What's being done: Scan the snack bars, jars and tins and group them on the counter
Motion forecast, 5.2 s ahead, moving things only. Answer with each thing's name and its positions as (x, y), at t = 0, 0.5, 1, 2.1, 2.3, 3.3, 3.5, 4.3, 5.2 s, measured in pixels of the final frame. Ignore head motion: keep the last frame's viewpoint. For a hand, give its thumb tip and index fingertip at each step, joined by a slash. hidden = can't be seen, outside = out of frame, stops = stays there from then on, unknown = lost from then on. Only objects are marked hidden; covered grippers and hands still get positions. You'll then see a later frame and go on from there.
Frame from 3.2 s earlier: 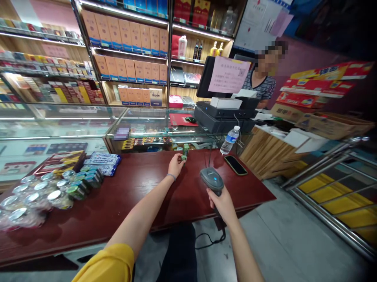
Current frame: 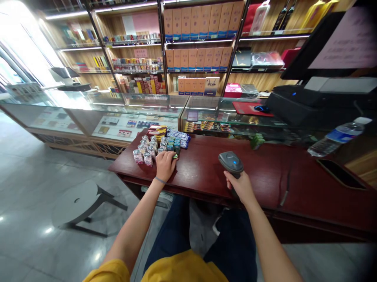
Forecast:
gray handheld barcode scanner: (232, 164) (233, 165) (224, 168) (274, 171) (289, 172) (314, 177) (313, 175) (278, 167) (233, 168)
small green tin: (174, 157) (197, 146) (195, 147) (231, 148) (241, 149) (257, 146) stops
left hand: (177, 159)/(177, 155) (192, 145)/(189, 143) (192, 148)/(187, 145) (235, 151)/(231, 148) (245, 151)/(243, 148) (257, 150)/(257, 145) (256, 149)/(257, 145) (217, 153)/(221, 149) (168, 151)/(171, 143)
right hand: (223, 170)/(228, 176) (226, 173)/(230, 173) (222, 178)/(221, 171) (268, 179)/(269, 174) (281, 179)/(282, 176) (304, 181)/(307, 183) (303, 180)/(306, 183) (267, 173)/(273, 175) (225, 176)/(228, 174)

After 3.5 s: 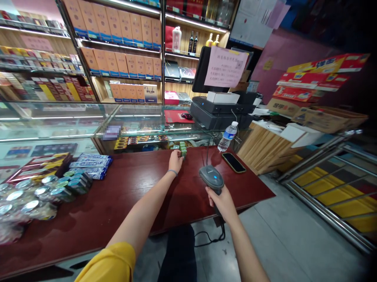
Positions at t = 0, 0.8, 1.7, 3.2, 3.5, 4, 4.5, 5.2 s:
gray handheld barcode scanner: (211, 179) (186, 181) (143, 198) (136, 218) (137, 217) (157, 206) (186, 193) (197, 180)
small blue tin: (61, 195) (61, 195) hidden (101, 194) (101, 194) (114, 189) (153, 165) (172, 148)
left hand: (182, 158)/(181, 154) (135, 179)/(138, 173) (49, 203)/(55, 186) (99, 202)/(99, 193) (100, 201)/(101, 192) (112, 192)/(112, 183) (156, 168)/(155, 164) (172, 152)/(172, 146)
right hand: (205, 186)/(209, 186) (178, 191)/(184, 189) (133, 215)/(142, 206) (128, 237)/(137, 221) (130, 238)/(137, 224) (151, 223)/(156, 211) (180, 204)/(183, 195) (191, 188)/(195, 183)

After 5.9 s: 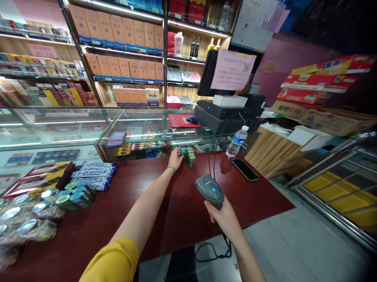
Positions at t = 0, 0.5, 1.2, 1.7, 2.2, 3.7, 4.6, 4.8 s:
gray handheld barcode scanner: (210, 191) (200, 198) (155, 222) (151, 224) (150, 224) (136, 240) (202, 202) (214, 186)
small blue tin: (68, 202) (68, 202) (68, 202) (74, 198) (85, 207) (93, 205) (160, 170) (170, 164)
left hand: (182, 157)/(181, 149) (168, 163)/(166, 155) (92, 212)/(93, 203) (79, 211)/(80, 191) (83, 213)/(84, 206) (83, 213)/(84, 203) (163, 171)/(162, 167) (173, 166)/(172, 161)
right hand: (204, 200)/(207, 192) (194, 209)/(197, 197) (145, 244)/(154, 227) (140, 248)/(149, 231) (140, 247)/(149, 228) (131, 268)/(138, 245) (197, 217)/(200, 207) (208, 197)/(213, 195)

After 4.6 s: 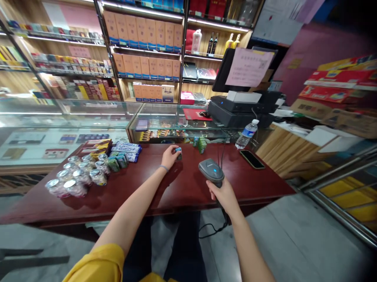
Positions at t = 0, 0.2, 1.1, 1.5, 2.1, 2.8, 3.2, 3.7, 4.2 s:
gray handheld barcode scanner: (211, 172) (222, 162) (221, 157) (221, 157) (204, 168) (180, 176) (179, 177) (179, 177) (175, 180)
small blue tin: (178, 150) (185, 148) (195, 143) stops
small blue tin: (120, 161) (120, 161) (120, 161) (120, 161) (120, 161) (120, 159) (120, 157) (145, 160) (149, 159)
left hand: (180, 152)/(179, 148) (188, 149)/(187, 145) (196, 145)/(194, 141) (195, 146)/(193, 141) (158, 160)/(158, 155) (120, 163)/(125, 154) (121, 163)/(126, 157) (140, 164)/(136, 160) (145, 165)/(139, 162)
right hand: (207, 180)/(209, 176) (216, 169)/(220, 169) (216, 163)/(218, 163) (216, 163)/(218, 162) (198, 175)/(200, 173) (173, 186)/(177, 182) (173, 188)/(177, 184) (173, 187)/(178, 180) (171, 192)/(175, 187)

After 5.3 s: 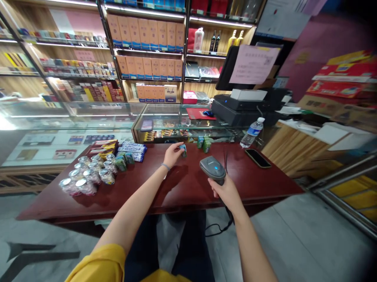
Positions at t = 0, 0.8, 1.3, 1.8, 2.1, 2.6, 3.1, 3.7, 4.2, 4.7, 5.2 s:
gray handheld barcode scanner: (213, 169) (229, 166) (229, 166) (221, 168) (207, 170) (186, 174) (184, 174) (184, 174) (180, 179) (174, 184) (178, 181)
small blue tin: (183, 148) (201, 144) stops
small blue tin: (127, 158) (127, 158) (127, 158) (127, 158) (127, 158) (127, 155) (127, 152) (136, 148) (142, 161) stops
left hand: (183, 150)/(183, 143) (201, 148)/(201, 143) (201, 148)/(200, 142) (190, 150)/(190, 147) (169, 155)/(170, 153) (135, 162)/(136, 159) (130, 159)/(133, 152) (134, 152)/(132, 147) (141, 164)/(138, 161) (140, 163)/(136, 161) (140, 162)/(137, 157)
right hand: (208, 179)/(211, 172) (225, 173)/(227, 170) (225, 172)/(226, 169) (217, 175)/(218, 170) (202, 179)/(204, 174) (180, 184)/(184, 179) (179, 185)/(183, 180) (178, 186)/(182, 178) (175, 190)/(178, 182) (171, 196)/(172, 187) (175, 193)/(178, 185)

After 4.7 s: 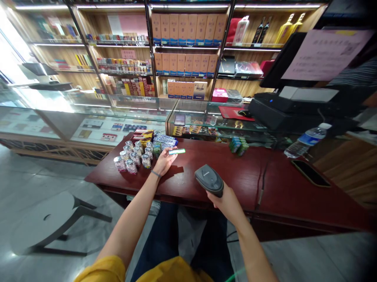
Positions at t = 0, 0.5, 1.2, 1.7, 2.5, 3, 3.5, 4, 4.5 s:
gray handheld barcode scanner: (210, 180) (215, 178) (257, 176) (273, 177) (271, 175) (250, 173) (220, 172) (217, 174) (217, 173)
small blue tin: (177, 152) (178, 151) (219, 148) (234, 148) (237, 148) stops
left hand: (175, 154)/(172, 151) (176, 153)/(172, 148) (223, 153)/(219, 147) (236, 152)/(232, 147) (234, 154)/(234, 150) (206, 155)/(207, 149) (166, 159)/(168, 154) (156, 155)/(161, 148) (161, 156)/(163, 152)
right hand: (207, 192)/(207, 183) (212, 190)/(214, 182) (251, 186)/(253, 181) (267, 184)/(271, 182) (265, 181)/(266, 179) (244, 180)/(246, 179) (215, 181)/(218, 178) (211, 184)/(214, 177) (211, 183)/(214, 177)

